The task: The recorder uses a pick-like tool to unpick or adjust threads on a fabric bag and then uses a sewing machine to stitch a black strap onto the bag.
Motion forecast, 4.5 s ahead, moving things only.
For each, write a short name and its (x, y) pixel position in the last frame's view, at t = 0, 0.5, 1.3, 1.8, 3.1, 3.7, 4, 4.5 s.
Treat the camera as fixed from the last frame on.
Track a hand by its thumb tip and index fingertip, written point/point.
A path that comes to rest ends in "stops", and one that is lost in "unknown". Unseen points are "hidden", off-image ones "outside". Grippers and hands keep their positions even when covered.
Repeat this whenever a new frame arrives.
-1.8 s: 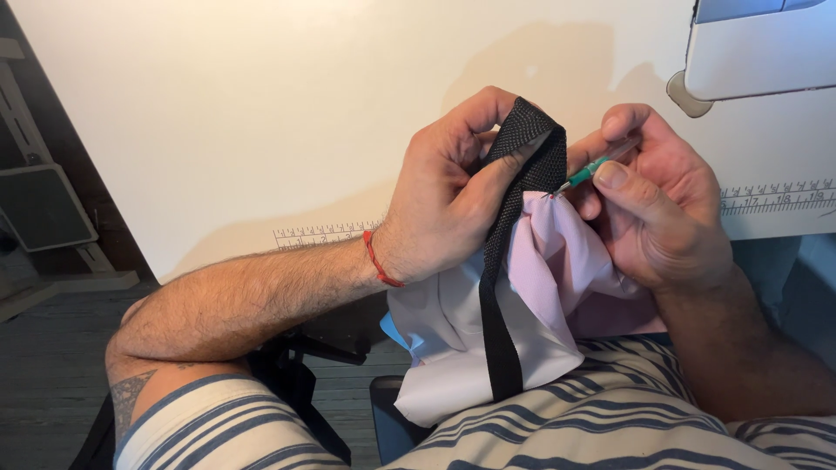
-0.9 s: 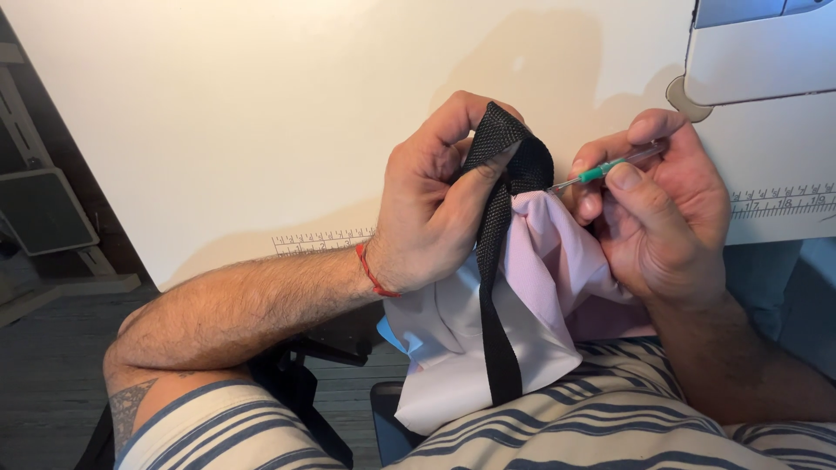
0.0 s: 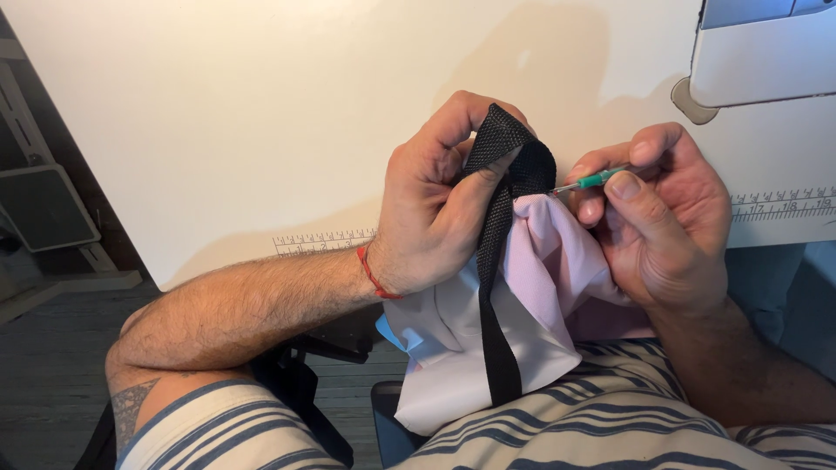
green seam ripper: (600, 179) (592, 179) (678, 159) (748, 249) outside (786, 258) (785, 256) (719, 230)
pink and white fabric bag with black strap: (512, 292) (511, 296) (536, 319) (601, 426) (643, 340) (617, 347) stops
left hand: (499, 159)/(514, 146) (504, 156)/(519, 146) (596, 241)/(606, 100) (654, 374)/(705, 375) (634, 313)/(661, 314) (634, 323)/(655, 315) (635, 324)/(654, 310) (643, 319)/(669, 300)
right hand: (625, 182)/(641, 178) (615, 186)/(627, 172) (674, 170)/(702, 172) (754, 284)/(745, 245) outside outside/(803, 257) outside/(792, 251) (758, 171)/(720, 215)

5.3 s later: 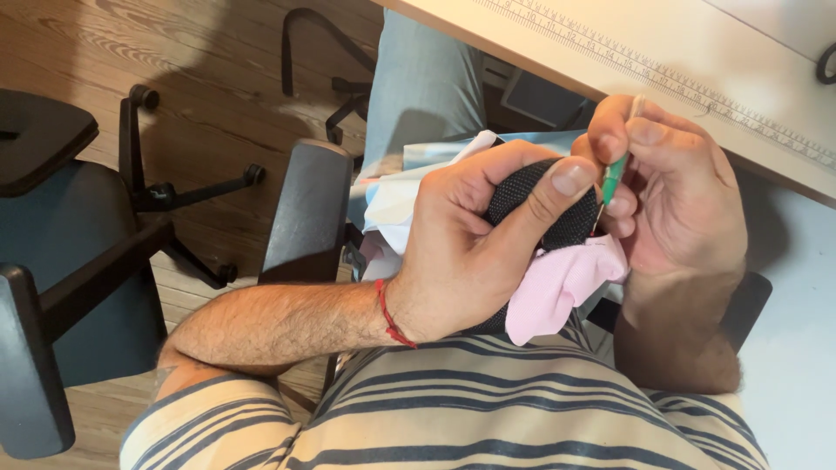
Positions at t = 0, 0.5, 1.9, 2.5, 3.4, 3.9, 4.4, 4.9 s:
green seam ripper: (615, 170) (641, 173) (625, 174) (615, 180) (619, 179) (621, 183) (682, 219) (675, 224)
pink and white fabric bag with black strap: (536, 242) (535, 236) (538, 230) (538, 231) (540, 229) (532, 225) stops
left hand: (575, 180)/(590, 196) (568, 172)/(583, 188) (570, 164)/(584, 184) (568, 161)/(591, 184) (572, 160)/(592, 185) (566, 154)/(578, 182) (565, 163)/(577, 181) (569, 163)/(580, 186)
right hand: (655, 121)/(622, 165) (696, 119)/(648, 162) (665, 131)/(634, 180) (651, 138)/(619, 181) (652, 136)/(623, 181) (667, 139)/(632, 188) (768, 220)/(707, 193) (755, 218)/(700, 206)

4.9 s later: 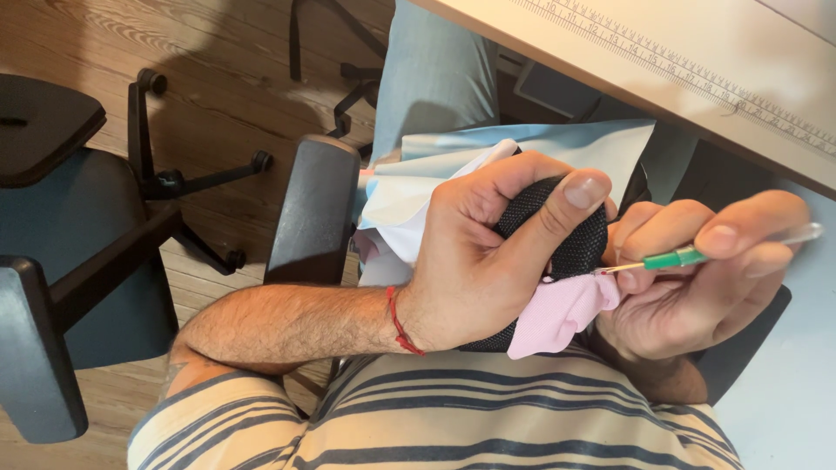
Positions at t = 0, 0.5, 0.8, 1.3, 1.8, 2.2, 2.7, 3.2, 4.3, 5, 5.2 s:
green seam ripper: (692, 255) (641, 217) (633, 220) (655, 216) (691, 257) (673, 250) (723, 232) (807, 343) outside outside outside
pink and white fabric bag with black strap: (542, 242) (545, 249) (548, 250) (541, 243) (542, 244) (540, 244) (545, 247) (563, 307) (544, 448) (563, 451) outside
left hand: (587, 194)/(596, 213) (601, 200)/(611, 221) (606, 210)/(622, 225) (580, 182)/(584, 207) (580, 189)/(593, 211) (586, 194)/(598, 205) (595, 235)/(593, 217) (603, 420)/(604, 304) outside/(587, 459) outside/(594, 446) outside
right hand: (779, 258)/(721, 238) (701, 176)/(654, 221) (685, 174)/(647, 226) (723, 185)/(670, 203) (773, 259)/(702, 240) (759, 248)/(686, 240) (792, 247)/(702, 230) (828, 442)/(832, 353) outside/(735, 469) outside/(762, 421) outside

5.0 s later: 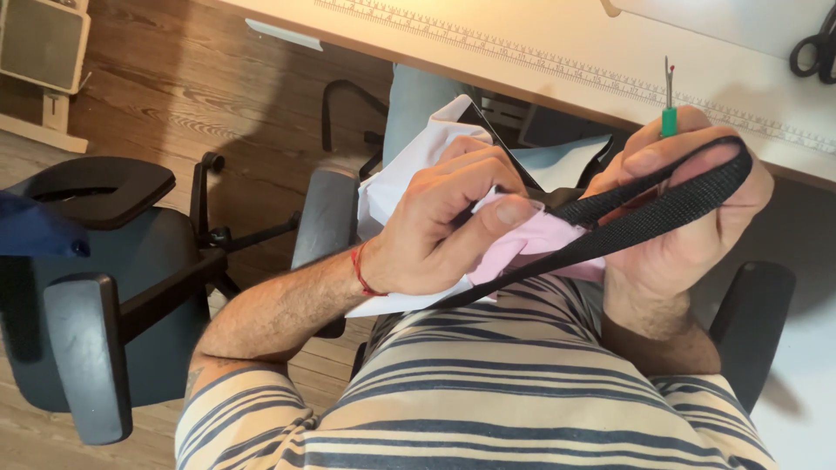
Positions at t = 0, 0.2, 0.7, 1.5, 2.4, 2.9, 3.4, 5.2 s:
green seam ripper: (669, 121) (752, 199) (516, 385) (754, 98) hidden hidden hidden hidden
pink and white fabric bag with black strap: (503, 222) (505, 265) (531, 316) (548, 261) (775, 347) (782, 319) (807, 316) (463, 189)
left hand: (525, 209)/(521, 210) (529, 199)/(528, 191) (503, 205)/(512, 201) (489, 171)/(492, 174) unknown
right hand: (702, 157)/(635, 172) (708, 260)/(664, 211) (502, 379)/(484, 390) (676, 126)/(694, 128) unknown

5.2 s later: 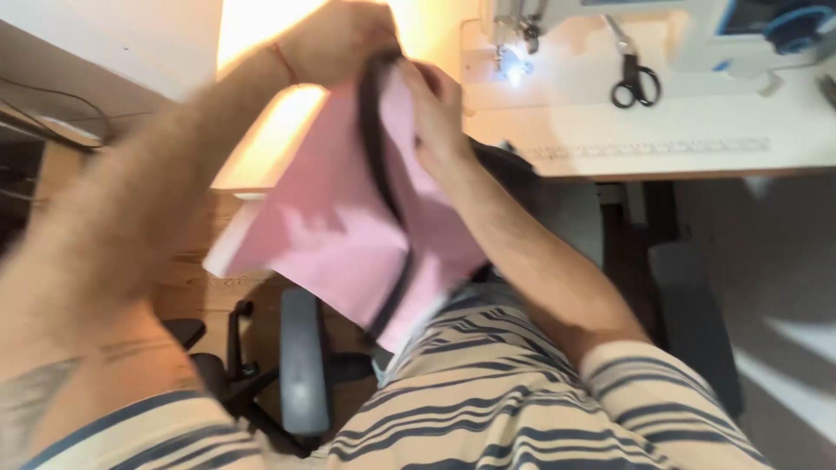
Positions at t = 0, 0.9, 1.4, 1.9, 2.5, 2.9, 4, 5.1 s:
pink and white fabric bag with black strap: (366, 215) (373, 205) (343, 207) (326, 207) (307, 205) (306, 197) (309, 163) (321, 163)
left hand: (383, 52)/(395, 51) (239, 197)/(214, 198) unknown
right hand: (406, 67)/(399, 65) (449, 66)/(446, 61) unknown

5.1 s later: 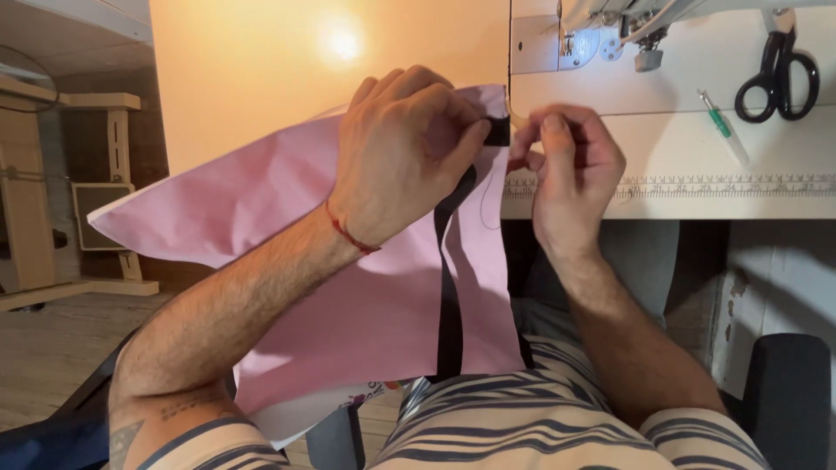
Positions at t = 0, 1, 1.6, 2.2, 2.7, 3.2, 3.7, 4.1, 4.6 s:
pink and white fabric bag with black strap: (359, 255) (367, 256) (364, 254) (360, 270) (392, 241) (359, 242) (239, 222) (321, 209) (319, 206)
left hand: (474, 128)/(461, 127) (519, 117)/(512, 89) (451, 185)/(437, 174) (188, 232)/(186, 224) (141, 203)/(145, 196) (85, 154)/(95, 161) outside (33, 14)/outside (433, 191)/(451, 135)
right hand: (556, 116)/(543, 114) (516, 127)/(513, 127) (524, 124)/(519, 129) (530, 125)/(522, 126) (541, 110)/(531, 117) (531, 99)/(519, 97) (450, 72)/(434, 84) (496, 88)/(503, 90) (505, 104)/(514, 98)

